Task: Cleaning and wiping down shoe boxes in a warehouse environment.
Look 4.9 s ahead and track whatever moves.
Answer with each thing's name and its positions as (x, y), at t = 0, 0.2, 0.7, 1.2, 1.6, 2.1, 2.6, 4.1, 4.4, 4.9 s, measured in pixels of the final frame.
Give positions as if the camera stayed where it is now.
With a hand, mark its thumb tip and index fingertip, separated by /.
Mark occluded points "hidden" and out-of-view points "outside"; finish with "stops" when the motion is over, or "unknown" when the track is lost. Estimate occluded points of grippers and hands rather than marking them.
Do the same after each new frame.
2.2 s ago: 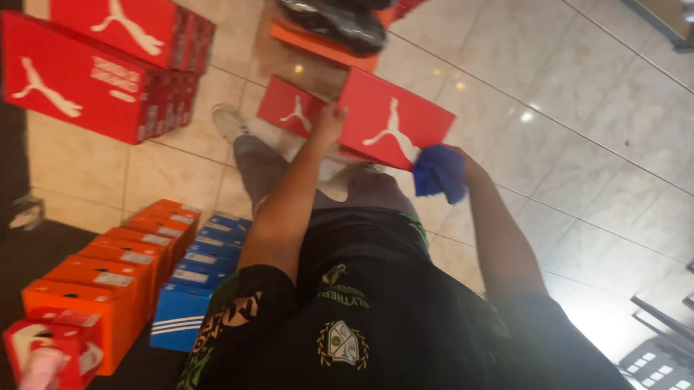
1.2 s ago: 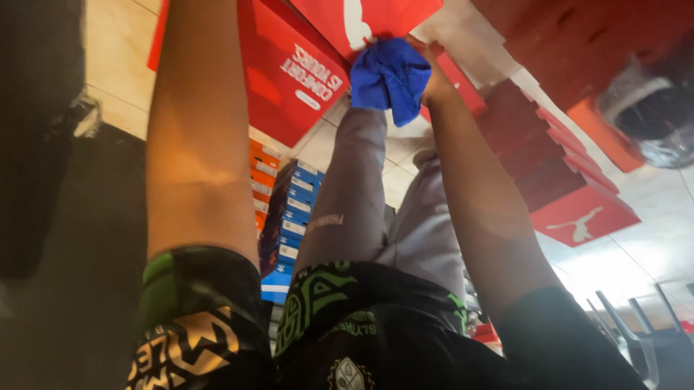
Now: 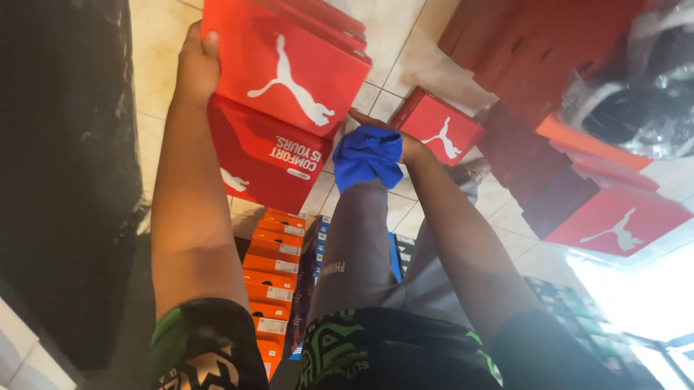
red Puma shoe box: (284, 78) (266, 70) (263, 36) (256, 26) (252, 29) (397, 21) stops
red Puma shoe box: (439, 130) (439, 130) (439, 130) (439, 130) (439, 130) (439, 130) (439, 130) (439, 130) (439, 130) (470, 120)
blue cleaning cloth: (368, 158) (374, 161) (388, 182) (398, 185) (399, 186) (390, 193) (385, 205) (482, 192) (485, 168) (490, 156)
left hand: (208, 34)/(209, 22) (194, 33)/(179, 11) (356, 74)/(359, 26) (348, 60)/(349, 23) (345, 66)/(349, 25) (327, 147)/(268, 113) (310, 150)/(261, 122) (434, 131)/(427, 124) (431, 129)/(426, 119) (441, 112)/(434, 99)
right hand: (358, 157)/(349, 116) (367, 157)/(360, 119) (391, 165)/(385, 135) (403, 164)/(390, 140) (408, 161)/(387, 143) (395, 175)/(374, 158) (386, 181)/(369, 170) (475, 195)/(470, 196) (466, 169)/(462, 185) (479, 172)/(468, 188)

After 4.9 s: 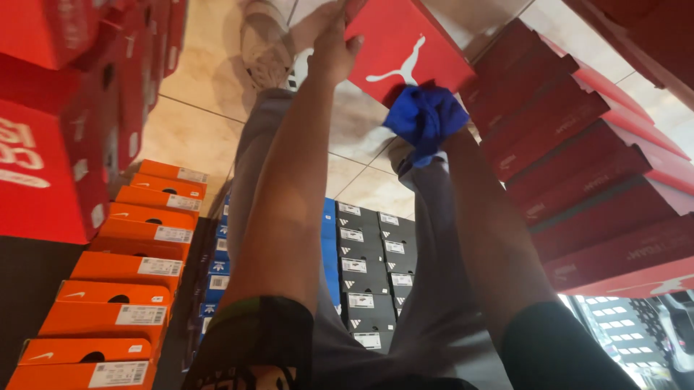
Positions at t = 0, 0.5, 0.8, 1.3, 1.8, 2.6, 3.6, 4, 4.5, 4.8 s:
red Puma shoe box: (403, 56) (370, 68) (365, 120) (513, 150) (532, 138) (570, 165) (544, 121) (521, 136) (521, 155) (518, 159)
blue cleaning cloth: (426, 119) (414, 156) (449, 242) (592, 331) (647, 367) (635, 383) (665, 273) (651, 242) (672, 192) outside
left hand: (356, 40)/(346, 15) (330, 58)/(309, 38) (347, 201)/(322, 181) (538, 249)/(518, 224) (533, 220)/(513, 191) (586, 297)/(573, 289) (601, 224)/(603, 185) (591, 209)/(589, 195) (612, 215)/(603, 194) (626, 216)/(630, 191)
right hand: (407, 146)/(391, 168) (407, 141)/(379, 155) (481, 179)/(443, 181) (604, 320)/(602, 298) outside/(684, 348) (645, 387)/outside (647, 278)/outside (616, 239)/(682, 227) (678, 180)/outside outside

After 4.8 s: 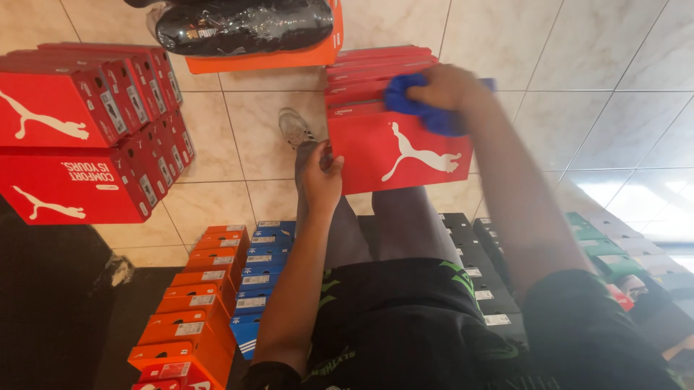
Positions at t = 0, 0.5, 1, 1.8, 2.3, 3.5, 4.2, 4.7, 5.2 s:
red Puma shoe box: (399, 146) (398, 148) (395, 144) (403, 150) (419, 146) (428, 138) (419, 144) (431, 141) (455, 137)
blue cleaning cloth: (432, 103) (449, 101) (367, 110) (396, 139) (401, 162) (407, 156) (448, 161) (412, 156) (411, 144)
left hand: (339, 157)/(331, 142) (342, 157)/(326, 146) (341, 156)/(326, 145) (342, 161)/(334, 152) (352, 161)/(348, 151) (338, 151)/(342, 140) (352, 154)/(346, 138) (352, 152)/(352, 134) (344, 149)/(345, 134)
right hand: (405, 92)/(411, 92) (415, 93)/(423, 86) (342, 104)/(351, 95) (367, 168)/(362, 136) (376, 187)/(372, 155) (381, 177)/(381, 143) (413, 186)/(416, 155) (383, 182)/(378, 152) (379, 175)/(377, 142)

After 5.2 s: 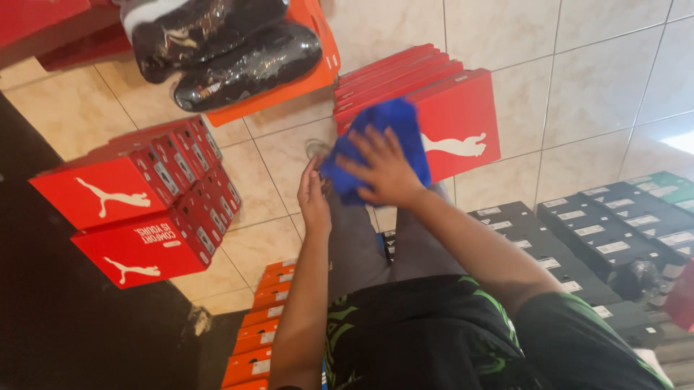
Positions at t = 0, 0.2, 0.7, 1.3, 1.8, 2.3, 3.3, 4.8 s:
red Puma shoe box: (423, 130) (409, 139) (380, 144) (377, 152) (377, 153) (405, 135) (396, 122) (399, 132)
blue cleaning cloth: (380, 149) (417, 161) (443, 161) (442, 175) (442, 162) (476, 132) (373, 180) (423, 111)
left hand: (316, 170)/(317, 155) (320, 163)/(317, 146) (324, 144)/(299, 136) (328, 142)/(301, 136) (330, 139)/(304, 134) (363, 124)/(359, 103) (366, 109)/(348, 96) (350, 128)/(346, 96)
right hand: (357, 187)/(343, 157) (395, 195)/(382, 167) (413, 189)/(415, 156) (443, 167)/(447, 153) (444, 156)/(449, 140) (488, 121)/(480, 116) (374, 168)/(390, 168) (389, 140)/(401, 90)

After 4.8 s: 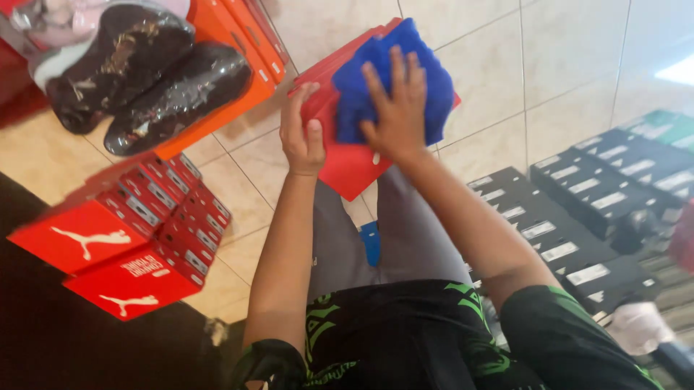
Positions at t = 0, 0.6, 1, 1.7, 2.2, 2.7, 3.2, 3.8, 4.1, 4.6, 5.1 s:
red Puma shoe box: (369, 117) (372, 122) (366, 125) (372, 119) (372, 130) (371, 131) (369, 134) (351, 129) (349, 135) (347, 141) (356, 134)
blue cleaning cloth: (393, 90) (375, 117) (344, 152) (329, 158) (315, 135) (343, 102) (384, 57) (340, 145) (357, 132) (380, 87) (412, 88)
left hand: (311, 121)/(303, 88) (274, 132)/(268, 91) (376, 151)/(354, 131) (332, 164)/(310, 161) (319, 118)/(306, 127) (353, 75)/(350, 84) (398, 32)/(389, 45) (377, 146)/(346, 128) (325, 167)/(305, 150) (289, 168)/(281, 154) (299, 162)/(284, 155)
right hand: (364, 127)/(365, 72) (363, 162)/(346, 113) (373, 97)/(349, 79) (354, 120)/(347, 68) (369, 132)/(388, 129) (371, 128)/(385, 127) (369, 128)/(386, 126) (374, 121)/(363, 93) (369, 130)/(357, 106) (352, 125)/(336, 95) (386, 132)/(366, 115)

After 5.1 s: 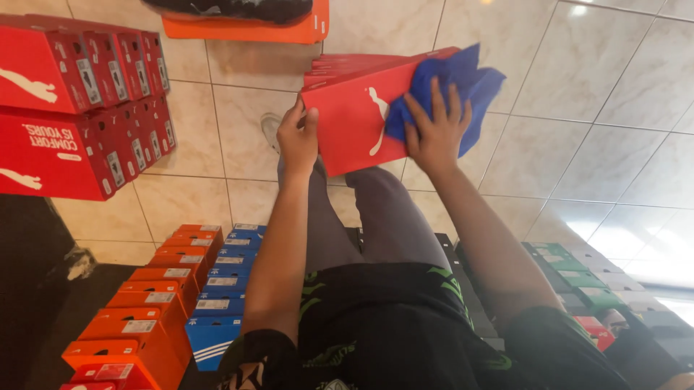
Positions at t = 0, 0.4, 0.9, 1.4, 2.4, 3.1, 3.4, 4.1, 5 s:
red Puma shoe box: (380, 114) (378, 112) (377, 148) (383, 135) (374, 129) (371, 133) (367, 134) (364, 129) (373, 99)
blue cleaning cloth: (447, 102) (380, 155) (555, 174) (386, 181) (408, 159) (364, 170) (397, 168) (383, 159) (466, 139)
left hand: (314, 109)/(300, 96) (307, 106)/(292, 93) (299, 182)/(314, 171) (333, 174)/(332, 164) (322, 175)/(326, 167) (318, 179)/(322, 170) (314, 180)/(320, 171) (312, 177)/(317, 168) (324, 121)/(320, 118)
right hand: (402, 127)/(398, 102) (385, 166)/(373, 157) (521, 154)/(528, 120) (367, 202)/(349, 184) (385, 186)/(369, 160) (347, 202)/(333, 173) (379, 199)/(360, 172) (360, 187)/(348, 157) (461, 113)/(449, 94)

